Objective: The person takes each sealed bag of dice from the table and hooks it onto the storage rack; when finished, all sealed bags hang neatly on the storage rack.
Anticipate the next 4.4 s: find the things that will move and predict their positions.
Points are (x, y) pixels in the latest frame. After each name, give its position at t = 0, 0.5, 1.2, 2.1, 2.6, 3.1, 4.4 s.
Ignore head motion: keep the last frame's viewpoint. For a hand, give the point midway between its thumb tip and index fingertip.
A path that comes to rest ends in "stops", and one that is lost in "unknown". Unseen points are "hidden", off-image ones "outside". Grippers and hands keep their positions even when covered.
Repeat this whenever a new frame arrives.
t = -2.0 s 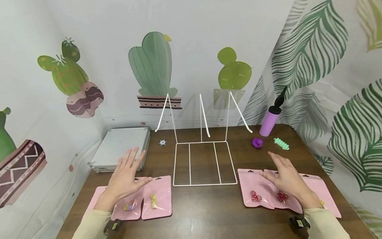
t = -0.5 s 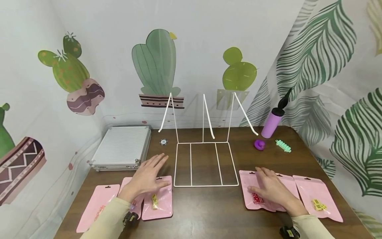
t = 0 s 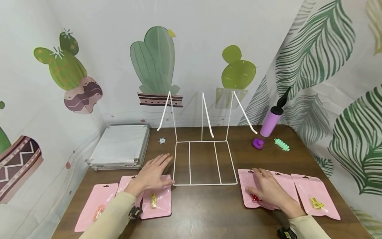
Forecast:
pink sealed bag with red dice: (254, 189) (254, 189) (253, 189) (251, 187) (251, 185) (251, 183) (253, 170)
right hand: (251, 179) (250, 180) (251, 180) (254, 178) (255, 176) (256, 173) (258, 159)

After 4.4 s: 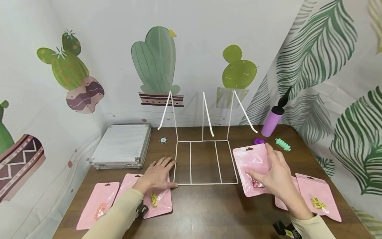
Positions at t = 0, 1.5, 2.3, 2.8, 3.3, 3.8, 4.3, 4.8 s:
pink sealed bag with red dice: (254, 170) (260, 164) (259, 154) (258, 153) (240, 123) (235, 111) (234, 105) (234, 108)
right hand: (258, 159) (268, 152) (263, 141) (262, 141) (246, 112) (240, 100) (242, 104) (247, 112)

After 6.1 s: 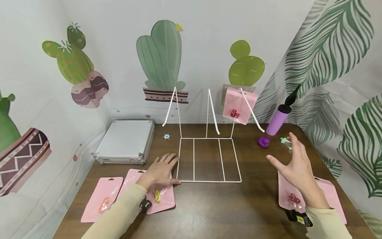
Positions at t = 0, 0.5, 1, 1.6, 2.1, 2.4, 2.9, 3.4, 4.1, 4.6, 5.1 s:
right hand: (281, 145) (283, 153) (288, 167) (290, 176) (294, 180) (295, 181) (293, 184) (292, 185) (295, 184) stops

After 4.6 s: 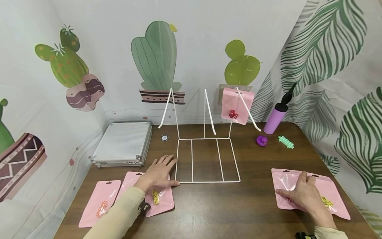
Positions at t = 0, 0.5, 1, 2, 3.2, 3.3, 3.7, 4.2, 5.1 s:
pink sealed bag with red dice: (288, 189) (288, 189) (287, 188) (281, 184) (268, 175) (267, 173) (264, 171) (261, 168) (265, 163)
right hand: (294, 182) (293, 181) (293, 180) (285, 174) (273, 162) (273, 161) (270, 159) (268, 157) (274, 152)

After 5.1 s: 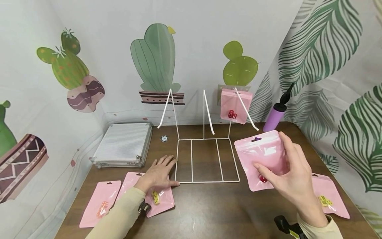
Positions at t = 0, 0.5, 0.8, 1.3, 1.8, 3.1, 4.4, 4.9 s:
pink sealed bag with red dice: (261, 161) (260, 155) (260, 152) (259, 150) (258, 150) (235, 107) stops
right hand: (271, 151) (271, 145) (272, 142) (268, 138) (265, 138) (246, 102) (259, 124) (275, 135)

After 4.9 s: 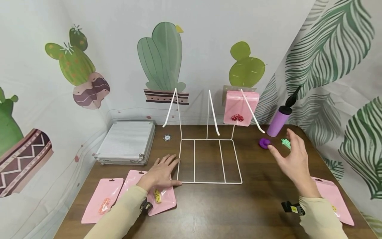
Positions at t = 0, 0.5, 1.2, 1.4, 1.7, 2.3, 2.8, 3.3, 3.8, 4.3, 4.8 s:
pink sealed bag with yellow dice: (330, 200) (330, 200) (325, 198) (324, 198) (321, 196) (318, 194) (315, 193) (307, 185) (280, 180) (251, 181) (234, 183)
right hand: (281, 138) (301, 153) (316, 175) (316, 176) (320, 179) (323, 180) (320, 175) (310, 167) (278, 162) (249, 164) (230, 168)

